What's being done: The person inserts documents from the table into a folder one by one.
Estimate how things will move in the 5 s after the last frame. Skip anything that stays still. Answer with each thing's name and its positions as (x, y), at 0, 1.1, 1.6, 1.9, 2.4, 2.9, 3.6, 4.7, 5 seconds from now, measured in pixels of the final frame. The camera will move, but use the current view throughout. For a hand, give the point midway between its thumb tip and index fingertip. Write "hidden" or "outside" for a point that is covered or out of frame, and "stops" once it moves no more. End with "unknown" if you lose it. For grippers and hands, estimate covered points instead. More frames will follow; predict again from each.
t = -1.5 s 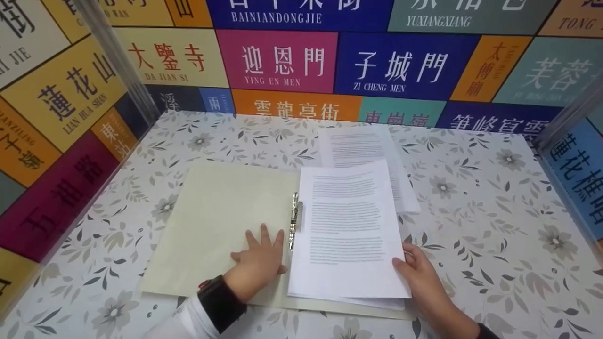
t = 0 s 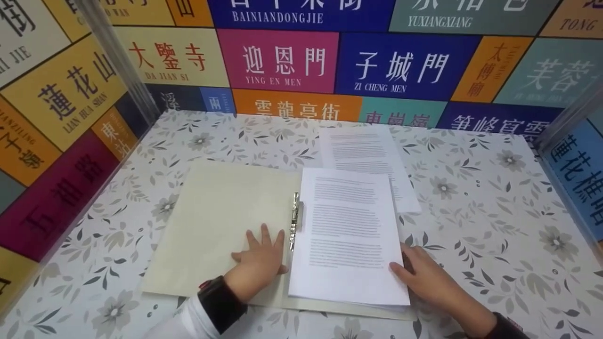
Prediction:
printed paper sheet: (364, 164) (364, 164) (364, 164) (364, 164) (364, 164) (364, 165) (363, 165) (386, 167) (401, 168)
right hand: (396, 249) (407, 245) (433, 186) (433, 175) (419, 179) (406, 181) (406, 181) (436, 175) (455, 172)

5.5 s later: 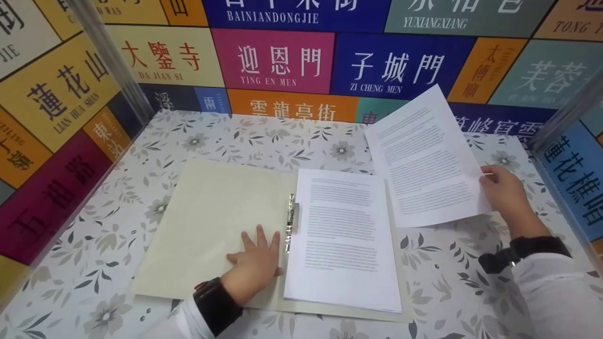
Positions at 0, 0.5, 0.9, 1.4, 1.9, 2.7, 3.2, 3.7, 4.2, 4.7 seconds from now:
printed paper sheet: (426, 162) (445, 134) (408, 160) (360, 210) (344, 231) (344, 233) stops
right hand: (489, 168) (508, 160) (469, 190) (420, 232) (400, 247) (400, 251) (399, 253) (398, 251) (393, 244) (388, 240)

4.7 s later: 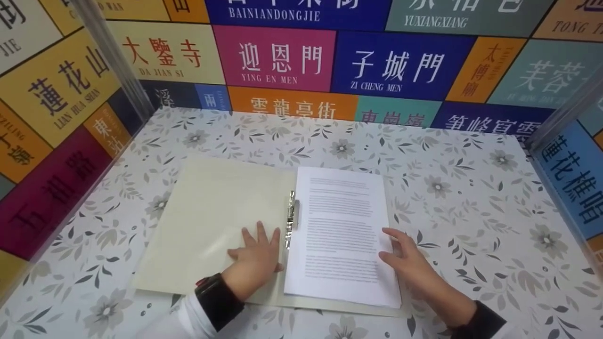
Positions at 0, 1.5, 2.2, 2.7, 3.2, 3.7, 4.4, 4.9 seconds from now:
right hand: (387, 237) (332, 229) stops

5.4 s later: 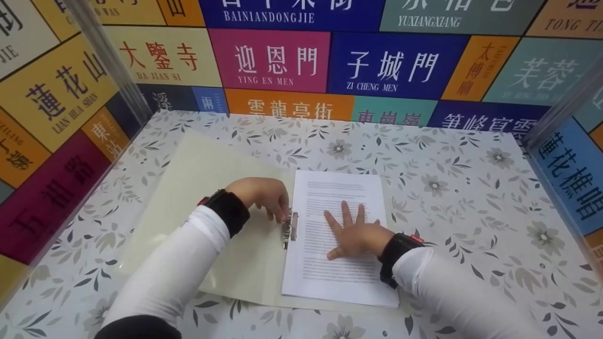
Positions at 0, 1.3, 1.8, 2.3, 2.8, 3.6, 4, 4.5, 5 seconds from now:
left hand: (289, 217) (287, 210) (288, 214) (289, 216) (289, 215) (287, 214) (280, 224) (226, 189) (171, 191)

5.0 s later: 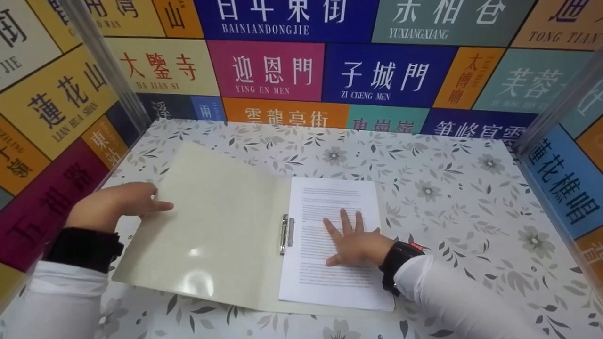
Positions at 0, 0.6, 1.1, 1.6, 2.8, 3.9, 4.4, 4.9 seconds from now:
beige clip folder: (267, 236) (271, 234) (279, 234) (307, 237) (334, 233) (331, 241) (332, 242) (334, 237)
left hand: (169, 197) (188, 179) (235, 171) (286, 166) (330, 218) unknown

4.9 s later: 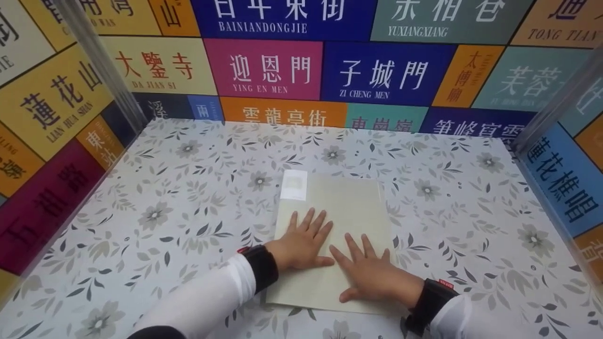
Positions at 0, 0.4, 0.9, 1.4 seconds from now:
beige clip folder: (334, 237) (347, 207) (352, 181) hidden
left hand: (339, 237) (336, 232) (339, 210) unknown
right hand: (340, 266) (355, 231) (362, 202) unknown

